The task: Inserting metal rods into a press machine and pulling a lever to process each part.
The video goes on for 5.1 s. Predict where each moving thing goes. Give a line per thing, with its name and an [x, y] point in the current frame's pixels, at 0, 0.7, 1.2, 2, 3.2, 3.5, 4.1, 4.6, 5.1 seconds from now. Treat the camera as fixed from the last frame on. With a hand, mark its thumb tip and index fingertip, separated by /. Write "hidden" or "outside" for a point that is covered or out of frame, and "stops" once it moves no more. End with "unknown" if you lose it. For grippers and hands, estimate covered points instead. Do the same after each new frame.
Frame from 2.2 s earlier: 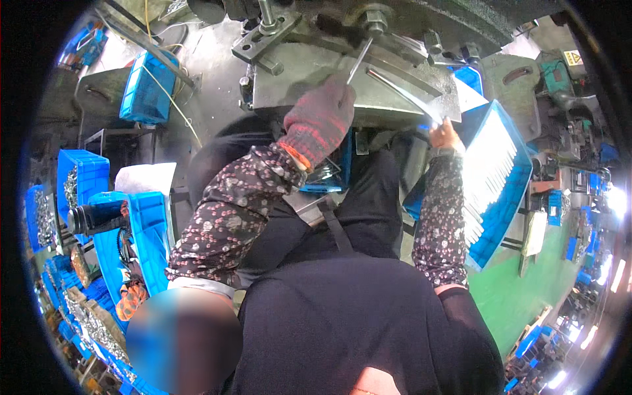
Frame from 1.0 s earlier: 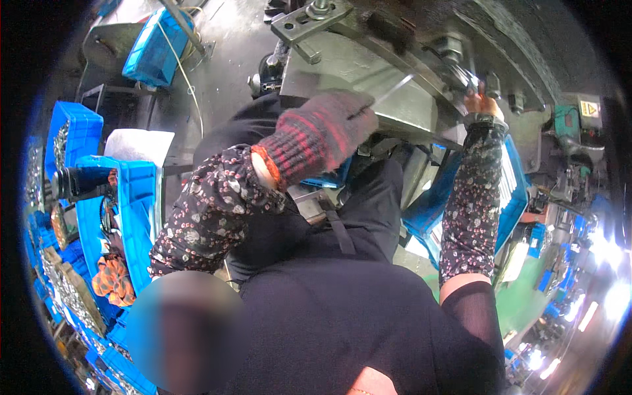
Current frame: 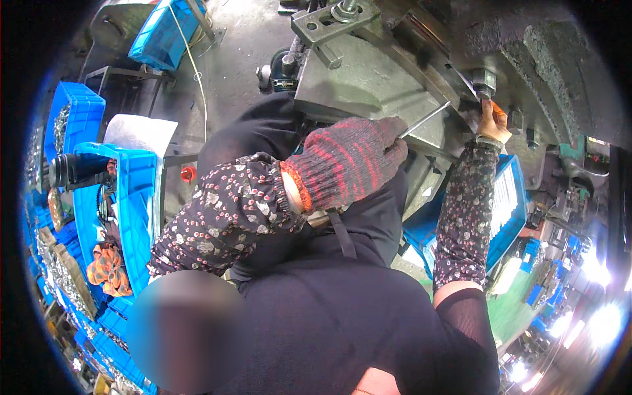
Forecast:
flat-tipped metal pry tool: [421, 121] [422, 132] [429, 147] [425, 126] [462, 109] [413, 119] [423, 132] [417, 135] [418, 137]
shiny metal rod: [468, 85] [464, 85] [498, 180] hidden hidden hidden hidden hidden hidden
shiny metal rod: hidden hidden hidden [469, 239] [469, 147] [485, 112] [471, 95] [471, 98] hidden
left hand: [398, 149]/[398, 135] [401, 158]/[395, 146] [400, 173]/[397, 156] [398, 154]/[397, 132] [447, 138]/[445, 123] [383, 152]/[383, 141] [399, 164]/[395, 143] [391, 170]/[386, 148] [391, 173]/[387, 149]
right hand: [483, 98]/[487, 101] [483, 102]/[485, 98] [503, 182]/[504, 178] [497, 255]/[493, 260] [495, 182]/[491, 179] [509, 142]/[506, 137] [478, 115]/[485, 110] [484, 107]/[486, 114] [482, 103]/[488, 104]

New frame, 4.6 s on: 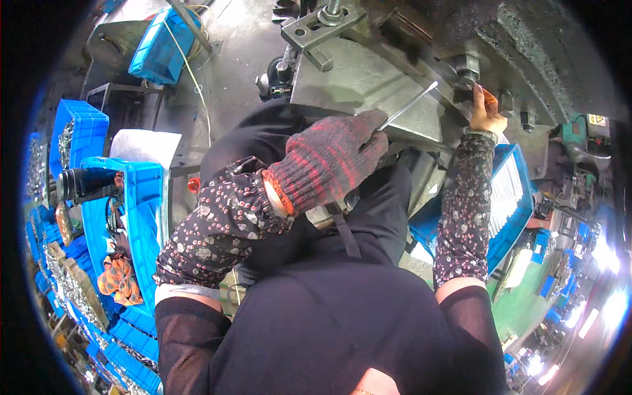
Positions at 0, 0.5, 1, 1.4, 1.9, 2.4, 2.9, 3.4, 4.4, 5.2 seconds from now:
flat-tipped metal pry tool: [404, 109] [405, 111] [405, 126] [401, 128] [404, 120] [415, 73] [414, 86] [411, 94] [405, 112] [402, 130]
shiny metal rod: hidden hidden hidden hidden [475, 233] [518, 158] [444, 120] [472, 127] hidden hidden
left hand: [382, 144]/[376, 125] [382, 146]/[377, 126] [377, 154]/[375, 134] [370, 154]/[369, 133] [374, 147]/[372, 128] [394, 106]/[392, 106] [396, 117]/[391, 107] [430, 110]/[430, 96] [384, 146]/[383, 126] [371, 157]/[374, 138]
right hand: [475, 86]/[478, 94] [472, 82]/[479, 84] [501, 187]/[503, 186] [472, 248]/[473, 256] [490, 237]/[486, 246] [544, 202]/[541, 202] [472, 158]/[466, 156] [499, 157]/[492, 154] [469, 95]/[478, 82] [474, 256]/[475, 265]

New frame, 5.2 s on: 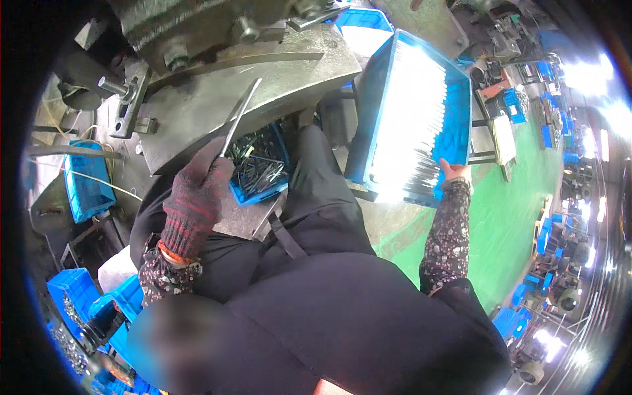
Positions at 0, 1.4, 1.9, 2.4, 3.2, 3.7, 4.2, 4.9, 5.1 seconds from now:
flat-tipped metal pry tool: [237, 119] [216, 79] [233, 76] [201, 111] [210, 113] [211, 116] [226, 115] [229, 117] [222, 110]
shiny metal rod: hidden [302, 67] [322, 33] [313, 21] [308, 21] [305, 21] hidden hidden hidden
left hand: [225, 165]/[224, 145] [229, 124]/[218, 117] [234, 134]/[233, 110] [207, 160]/[204, 136] [214, 169]/[207, 142] [214, 167]/[208, 142] [216, 168]/[212, 145] [214, 163]/[214, 138] [211, 157]/[211, 138]
right hand: [439, 160]/[448, 167] [357, 73]/[354, 74] [374, 39]/[368, 43] [329, 14]/[326, 10] [311, 18]/[318, 22] [331, 20]/[317, 8] [395, 96]/[396, 91] [434, 166]/[442, 171] [441, 160]/[447, 165]

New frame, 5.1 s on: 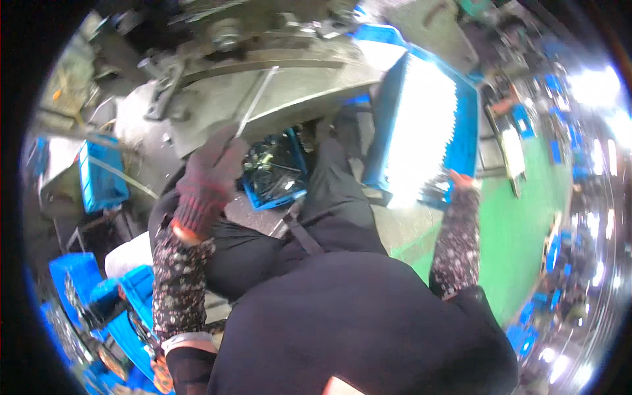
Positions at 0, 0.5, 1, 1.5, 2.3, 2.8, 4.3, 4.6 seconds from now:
flat-tipped metal pry tool: [253, 105] [243, 77] [247, 77] [253, 71] hidden hidden [267, 89] [272, 88]
shiny metal rod: [432, 174] [383, 58] [322, 79] [324, 80] [363, 80] [358, 98] hidden hidden
left hand: [239, 146]/[239, 131] [242, 122]/[238, 109] [255, 117]/[253, 112] [264, 114]/[258, 104] [297, 91]/[296, 83] [288, 88]/[289, 76] [266, 127]/[259, 112] [269, 127]/[262, 112]
right hand: [452, 170]/[458, 176] [442, 68]/[440, 71] [371, 87]/[369, 90] [370, 85]/[368, 85] [399, 86]/[395, 85] [409, 114]/[406, 112] [351, 32]/[355, 33] [345, 28]/[350, 26]

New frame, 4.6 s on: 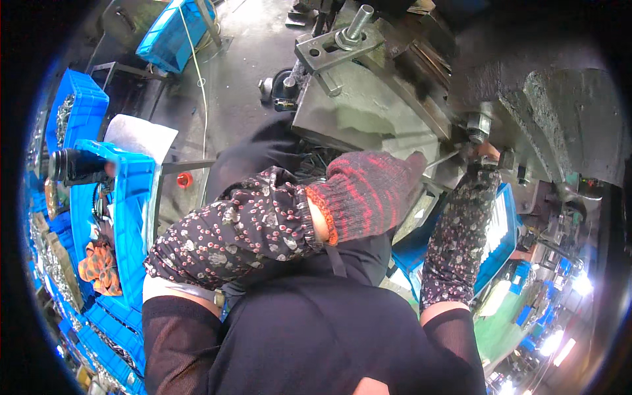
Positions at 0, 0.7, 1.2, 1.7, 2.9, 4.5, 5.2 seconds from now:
flat-tipped metal pry tool: [436, 163] [404, 159] [406, 154] [409, 118] hidden [418, 143] [398, 160]
shiny metal rod: hidden hidden [441, 275] [504, 235] [449, 164] hidden hidden
left hand: [406, 189]/[409, 168] [373, 174]/[381, 154] [375, 170]/[386, 151] [376, 142]/[378, 125] [417, 164]/[421, 152] [388, 177]/[390, 156] [367, 183]/[369, 165]
right hand: [480, 126]/[483, 127] [478, 268]/[476, 270] [450, 282]/[451, 293] [518, 266]/[515, 267] [475, 190]/[469, 189] [480, 126]/[485, 130] [449, 283]/[452, 291]

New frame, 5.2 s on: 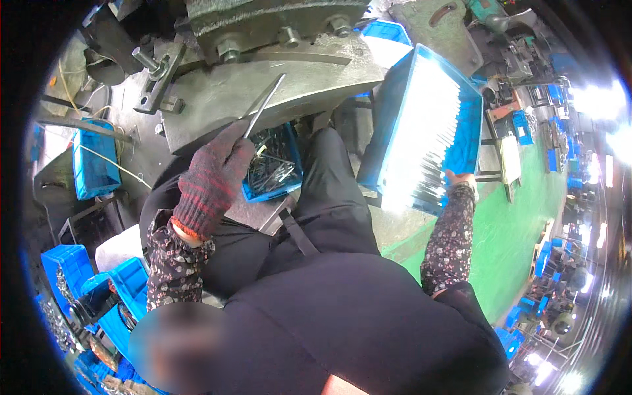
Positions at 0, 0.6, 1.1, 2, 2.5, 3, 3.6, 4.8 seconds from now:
flat-tipped metal pry tool: [261, 109] [246, 96] [234, 64] [255, 56] [250, 119] [260, 110] [262, 112] [266, 111]
shiny metal rod: [428, 173] [430, 164] [427, 58] [336, 74] [386, 58] [342, 21] [328, 21] [316, 9]
thin metal scrap strip: hidden hidden [285, 27] [262, 41] hidden hidden hidden hidden
left hand: [247, 147]/[245, 132] [233, 136]/[234, 117] [235, 111]/[236, 95] [263, 101]/[264, 92] [240, 160]/[240, 145] [256, 136]/[257, 124] [266, 146]/[260, 132] [271, 144]/[259, 137]
right hand: [445, 173]/[455, 178] [447, 162]/[452, 167] [476, 74]/[475, 79] [384, 75]/[383, 81] [440, 74]/[437, 77] [366, 24]/[366, 27] [351, 16]/[353, 24] [330, 20]/[338, 18]

